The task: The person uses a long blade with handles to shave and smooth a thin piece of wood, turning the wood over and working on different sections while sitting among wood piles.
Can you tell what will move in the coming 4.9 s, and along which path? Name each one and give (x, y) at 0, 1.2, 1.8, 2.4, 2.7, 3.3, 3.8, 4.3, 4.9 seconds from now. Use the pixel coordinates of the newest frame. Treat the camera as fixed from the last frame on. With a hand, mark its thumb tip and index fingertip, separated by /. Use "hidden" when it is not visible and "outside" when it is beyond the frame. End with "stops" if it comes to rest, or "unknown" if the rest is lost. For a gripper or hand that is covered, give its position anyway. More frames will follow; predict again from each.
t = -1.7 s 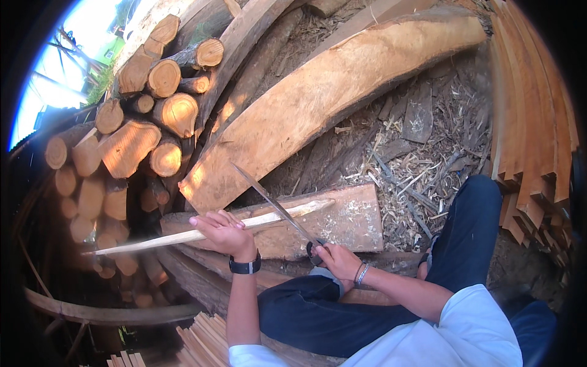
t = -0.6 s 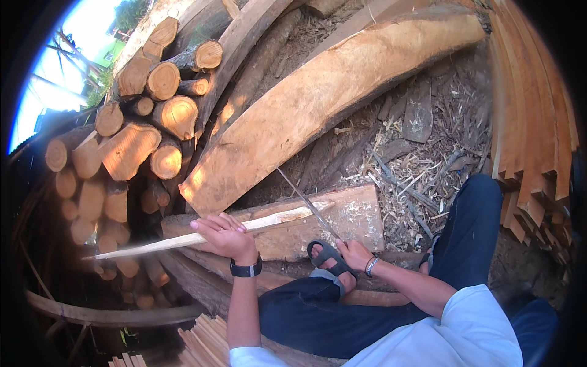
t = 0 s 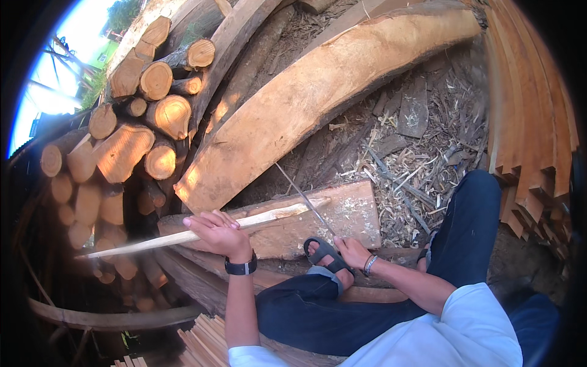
pale pointed wooden stick: (218, 229) (218, 235) (220, 233) (215, 231) (205, 216) (203, 201) (192, 203) (197, 204) (198, 213)
machete with wooden handle: (317, 214) (312, 215) (296, 217) (314, 217) (330, 218) (308, 211) (314, 216) (316, 215) (313, 223)
left hand: (183, 221)/(210, 226) (188, 223)/(215, 232) (189, 221)/(216, 230) (196, 223)/(227, 230) (205, 197)/(234, 212) (194, 191)/(222, 198) (181, 194)/(209, 199) (176, 197)/(202, 198) (180, 204)/(207, 206)
right hand: (336, 241)/(344, 251) (329, 239)/(333, 250) (320, 242)/(323, 253) (328, 239)/(335, 255) (341, 231)/(347, 250) (330, 237)/(339, 252) (333, 236)/(343, 251) (333, 237)/(343, 247) (328, 244)/(338, 251)

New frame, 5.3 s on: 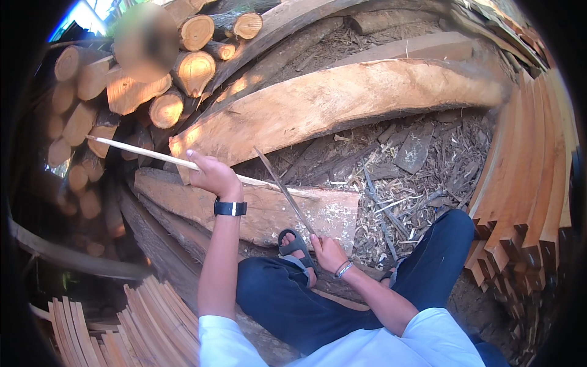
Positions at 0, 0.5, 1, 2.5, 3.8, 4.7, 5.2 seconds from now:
pale pointed wooden stick: (216, 173) (225, 175) (228, 175) (230, 165) (217, 175) stops
machete with wooden handle: (297, 210) (306, 214) (293, 214) (296, 211) (279, 207) (288, 214) (279, 212)
left hand: (186, 152)/(210, 165) (184, 151)/(205, 173) (183, 151)/(206, 170) (178, 141)/(208, 160) (150, 165)/(189, 175) (146, 169)/(184, 177) (146, 170)/(185, 176)
right hand: (312, 236)/(317, 248) (316, 238)/(323, 250) (307, 239)/(312, 251) (314, 238)/(318, 251) (302, 236)/(304, 245) (301, 234)/(300, 243) (296, 239)/(303, 247)

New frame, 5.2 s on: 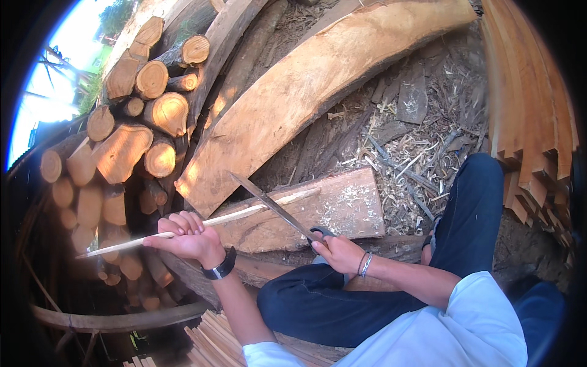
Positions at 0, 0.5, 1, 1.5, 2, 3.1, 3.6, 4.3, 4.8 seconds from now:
pale pointed wooden stick: (207, 223) (208, 223) (196, 218) (217, 163) (312, 149) (212, 164) (243, 113) (314, 37) outside
machete with wooden handle: (292, 220) (303, 210) (305, 208) (336, 160) (384, 156) (384, 151) (357, 160) (399, 152) (418, 70)
left hand: (143, 243)/(178, 233) (144, 242)/(179, 233) (145, 235)/(177, 225) (147, 171)/(185, 175) (272, 131)/(291, 144) (145, 139)/(179, 153) (95, 19)/(123, 43) (308, 41)/(336, 42) (399, 58)/(420, 61)
right hand: (316, 242)/(328, 246) (325, 231)/(337, 242) (334, 232)/(345, 241) (362, 192)/(375, 203) (386, 167)/(392, 190) (378, 172)/(389, 181) (369, 201)/(374, 194) (390, 175)/(403, 179) (422, 112)/(430, 134)

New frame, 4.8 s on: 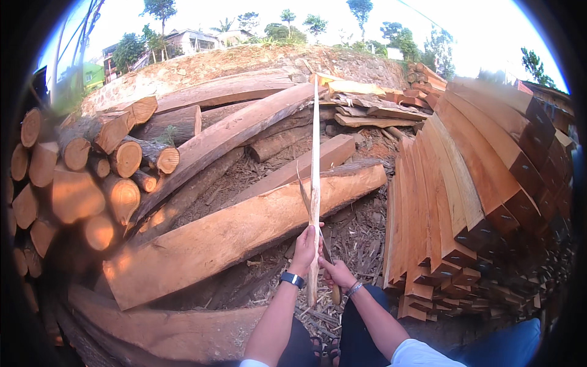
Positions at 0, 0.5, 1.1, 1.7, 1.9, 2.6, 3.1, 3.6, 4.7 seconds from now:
pale pointed wooden stick: (316, 188) (320, 222) (338, 232) (315, 228) (315, 244) (315, 226) (285, 235) (289, 229) (280, 215)
machete with wooden handle: (321, 234) (350, 280) (371, 266) (362, 247) (372, 247) (373, 248) (371, 248) (369, 247) (363, 246)
left hand: (310, 227)/(323, 228) (313, 230)/(327, 242) (329, 236)/(347, 248) (319, 247)/(318, 245) (320, 255)/(319, 259) (324, 246)/(322, 243) (301, 252)/(300, 261) (301, 253)/(303, 258) (294, 256)/(287, 260)
right hand: (320, 260)/(325, 273) (345, 262)/(343, 272) (361, 255)/(364, 263) (358, 246)/(359, 253) (367, 246)/(369, 254) (370, 246)/(372, 253) (367, 246)/(367, 253) (363, 246)/(364, 253) (362, 244)/(363, 251)

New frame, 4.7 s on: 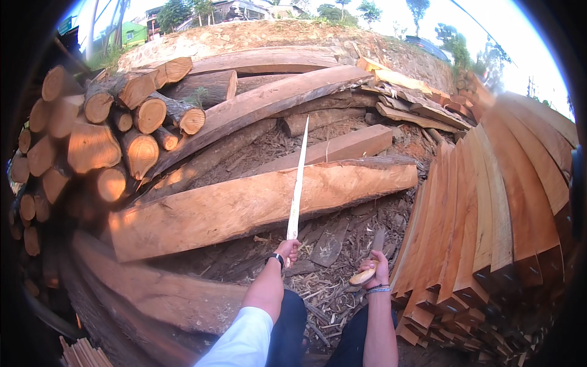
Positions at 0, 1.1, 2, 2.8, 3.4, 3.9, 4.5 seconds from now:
pale pointed wooden stick: (296, 197) (325, 240) (286, 191) (288, 192) (293, 192) (297, 193) (334, 242)
left hand: (301, 243)/(293, 246) (295, 269)/(290, 266) (292, 243)/(284, 246) (292, 244)/(284, 247) (294, 245)/(286, 248) (295, 246)/(289, 249) (291, 253)/(287, 248)

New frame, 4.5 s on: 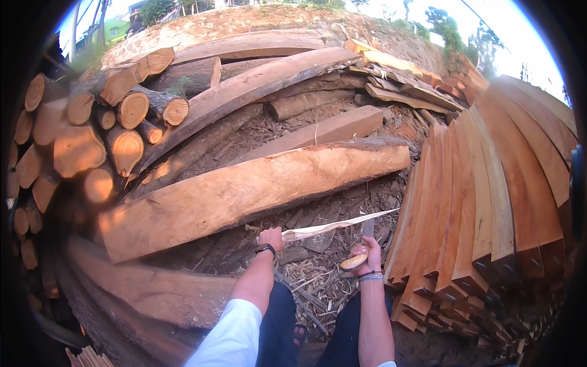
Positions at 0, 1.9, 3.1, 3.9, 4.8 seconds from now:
pale pointed wooden stick: (326, 228) (235, 172) (365, 178) (369, 187) (372, 209)
machete with wooden handle: (366, 239) (365, 240) (377, 242) (380, 235) (376, 229)
left hand: (281, 241)/(278, 236) (267, 219)/(260, 221) (340, 230)/(342, 237) (329, 254)/(343, 275) (334, 263)/(334, 294)

